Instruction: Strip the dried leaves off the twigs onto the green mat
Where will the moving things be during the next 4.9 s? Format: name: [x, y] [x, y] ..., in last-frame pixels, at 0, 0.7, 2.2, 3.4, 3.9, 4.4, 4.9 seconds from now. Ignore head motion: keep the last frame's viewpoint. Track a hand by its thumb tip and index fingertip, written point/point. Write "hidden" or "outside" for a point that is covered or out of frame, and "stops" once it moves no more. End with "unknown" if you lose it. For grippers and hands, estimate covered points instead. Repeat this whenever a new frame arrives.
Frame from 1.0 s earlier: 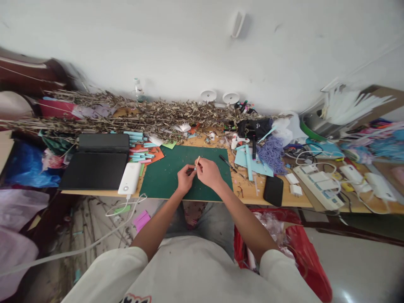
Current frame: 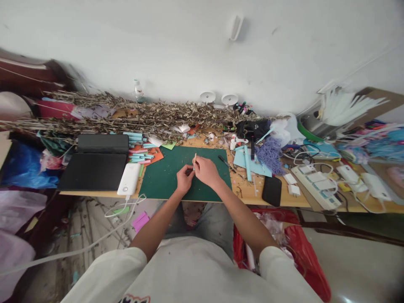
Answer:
short wooden stick: [194, 161] [197, 159] [211, 161] stops
light blue paper tube: [193, 170] [193, 169] [176, 155] [186, 169] [186, 167] [188, 167] [192, 170]
left hand: [196, 171]/[195, 170] [196, 171]/[195, 170] [174, 151]/[174, 149] [187, 171]/[189, 167] [187, 168]/[188, 164] [190, 168]/[190, 166] [196, 171]/[195, 169]
right hand: [197, 163]/[194, 164] [197, 163]/[194, 163] [216, 170]/[210, 164] [205, 182]/[201, 181] [203, 171]/[199, 171] [200, 162]/[197, 161] [198, 168]/[195, 168]

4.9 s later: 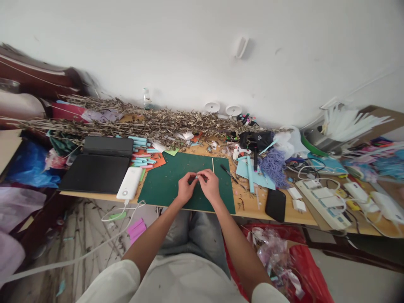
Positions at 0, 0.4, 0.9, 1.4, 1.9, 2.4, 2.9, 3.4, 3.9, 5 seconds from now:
light blue paper tube: [194, 178] hidden hidden hidden hidden [190, 172] [180, 174] [178, 172] stops
long dried twig: hidden hidden hidden hidden hidden hidden hidden hidden [169, 110] [216, 173]
left hand: [198, 179]/[197, 177] [196, 179]/[196, 176] [197, 179]/[196, 177] [195, 179]/[196, 177] [195, 179]/[196, 177] [191, 174]/[193, 170] [178, 178]/[184, 174] [178, 178]/[182, 173] [178, 178]/[182, 173] [165, 140]/[170, 135]
right hand: [200, 176]/[197, 176] [198, 176]/[196, 176] [197, 175]/[196, 176] [197, 178]/[194, 176] [199, 178]/[195, 177] [209, 164]/[207, 163] [192, 141]/[191, 141] [182, 132]/[182, 133] [192, 106]/[192, 107] [319, 235]/[314, 230]

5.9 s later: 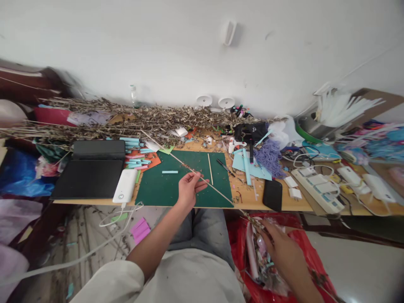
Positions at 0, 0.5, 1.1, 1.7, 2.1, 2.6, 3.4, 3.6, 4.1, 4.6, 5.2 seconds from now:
long dried twig: [222, 195] [223, 201] [225, 187] [221, 185] [213, 188] [209, 181] [199, 170] [193, 166] [197, 164] [195, 170] [193, 171]
left hand: [201, 173]/[198, 176] [195, 171]/[194, 166] [200, 176]/[197, 176] [204, 176]/[203, 168] [206, 181]/[208, 178] [202, 184]/[204, 181] [181, 164]/[182, 166] [178, 162]/[179, 164] [176, 160]/[178, 161] [172, 159]/[174, 161] [171, 163]/[173, 165]
right hand: [260, 231]/[257, 223] [257, 238]/[251, 235] [259, 228]/[255, 224] [241, 206]/[237, 201] [227, 201]/[221, 202] [221, 191]/[218, 195] [198, 175]/[199, 159] [184, 172]/[182, 160] [184, 162]/[181, 164] [192, 158]/[189, 159] [188, 159]/[191, 165]

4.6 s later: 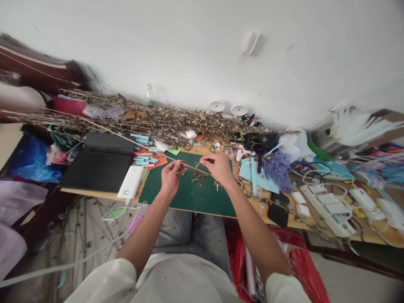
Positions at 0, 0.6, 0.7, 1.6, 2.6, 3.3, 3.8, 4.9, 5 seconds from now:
long dried twig: [203, 173] [202, 174] [202, 174] [195, 171] [191, 171] [192, 170] [191, 169] [188, 170] [188, 170]
left hand: [182, 160]/[183, 161] [180, 163]/[181, 165] [182, 163]/[183, 165] [167, 157]/[169, 158] [177, 163]/[178, 165] [179, 161]/[180, 163] [190, 167]/[190, 166] [180, 163]/[179, 164] [180, 163]/[178, 164]
right hand: [201, 160]/[199, 161] [197, 161]/[199, 167] [193, 163]/[195, 169] [203, 174]/[197, 172] [194, 165]/[190, 158] [199, 168]/[196, 166] [195, 169]/[194, 167] [206, 166]/[204, 165] [207, 164]/[204, 165]

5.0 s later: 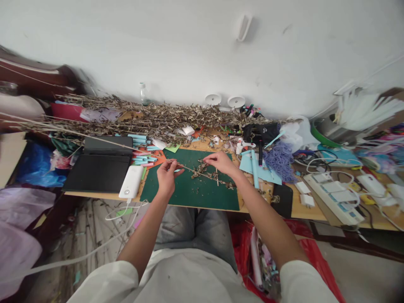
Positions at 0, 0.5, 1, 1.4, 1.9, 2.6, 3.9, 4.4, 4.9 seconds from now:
long dried twig: [186, 168] [185, 166] [181, 166] [183, 163] [178, 161] [175, 164] [170, 167] [171, 166] [168, 165]
left hand: [177, 161]/[176, 162] [177, 161]/[177, 162] [173, 160]/[172, 162] [183, 162]/[184, 161] [177, 159]/[177, 161] [169, 160]/[169, 162] [165, 162]/[166, 163] stops
right hand: [205, 161]/[202, 162] [200, 167]/[200, 167] [205, 159]/[204, 164] [194, 170]/[193, 174] [199, 168]/[201, 171] [209, 160]/[205, 159] [214, 158]/[211, 158] [206, 169]/[204, 169] [205, 175]/[201, 173]

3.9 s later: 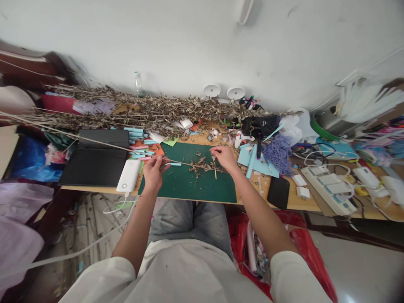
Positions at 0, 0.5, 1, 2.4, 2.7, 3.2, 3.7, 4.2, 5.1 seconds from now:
long dried twig: [168, 161] [168, 159] [165, 159] [146, 154] [147, 154] [145, 156] [142, 154] [136, 152] [142, 145]
left hand: [162, 156]/[164, 157] [162, 156]/[163, 155] [160, 155]/[161, 156] [141, 150]/[143, 151] [138, 150]/[141, 151] [134, 150]/[137, 149] [132, 150]/[134, 152] [121, 150]/[124, 152] [149, 146]/[153, 148]
right hand: [212, 151]/[209, 151] [204, 162]/[202, 163] [203, 169]/[199, 166] [208, 155]/[207, 155] [207, 154]/[205, 154] [206, 155]/[202, 154] [206, 162]/[202, 163] [213, 159]/[209, 159] [226, 162]/[225, 147]

